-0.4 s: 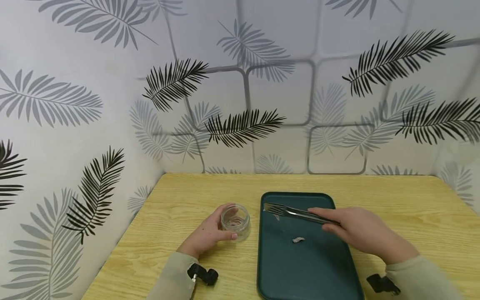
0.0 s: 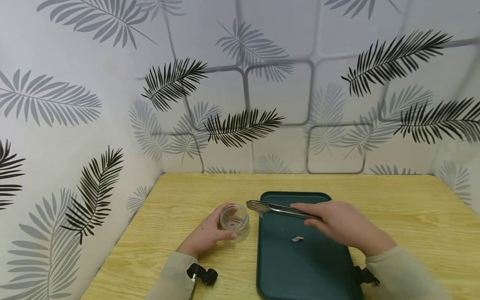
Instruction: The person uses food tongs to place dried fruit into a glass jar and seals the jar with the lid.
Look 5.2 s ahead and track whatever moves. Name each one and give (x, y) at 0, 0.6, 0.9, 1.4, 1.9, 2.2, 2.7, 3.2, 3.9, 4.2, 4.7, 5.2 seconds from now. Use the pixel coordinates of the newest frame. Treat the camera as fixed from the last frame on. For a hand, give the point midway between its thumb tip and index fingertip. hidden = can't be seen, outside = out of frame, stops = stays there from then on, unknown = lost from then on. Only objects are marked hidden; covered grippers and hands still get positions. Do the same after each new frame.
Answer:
metal food tongs: (285, 211) (264, 211) (267, 211) (279, 215) (305, 222) (317, 231) (327, 241) (327, 239) (311, 227) (298, 219) (275, 214) (273, 214)
dried fruit piece: (260, 214) (237, 216) hidden hidden hidden hidden hidden hidden hidden hidden hidden hidden
right hand: (293, 210) (273, 210) (275, 211) (289, 214) (314, 222) (327, 230) (336, 238) (336, 237) (320, 226) (308, 220) (286, 214) (282, 213)

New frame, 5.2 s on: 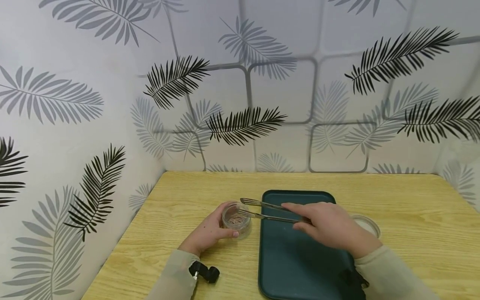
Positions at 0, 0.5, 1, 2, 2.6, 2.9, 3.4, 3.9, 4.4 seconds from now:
metal food tongs: (276, 212) (294, 208) (334, 195) (395, 220) (396, 216) stops
white jar lid: (366, 226) (366, 226) (366, 226) (366, 226) (366, 226) (366, 226) (361, 231) (361, 226) (359, 218)
right hand: (284, 212) (300, 205) (337, 197) (392, 220) (381, 217) (369, 221) (364, 224) (360, 216) (354, 209)

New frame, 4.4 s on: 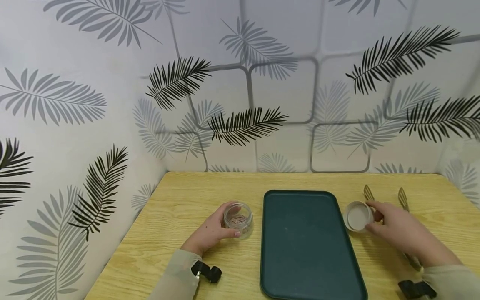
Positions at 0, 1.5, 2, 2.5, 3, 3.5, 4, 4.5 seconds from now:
white jar lid: (358, 216) (331, 212) (292, 212) (264, 216) (254, 223) (254, 224) (253, 222) hidden
left hand: (242, 211) (243, 211) (245, 209) (249, 211) (253, 215) stops
right hand: (356, 209) (321, 201) (284, 203) (258, 208) (249, 216) stops

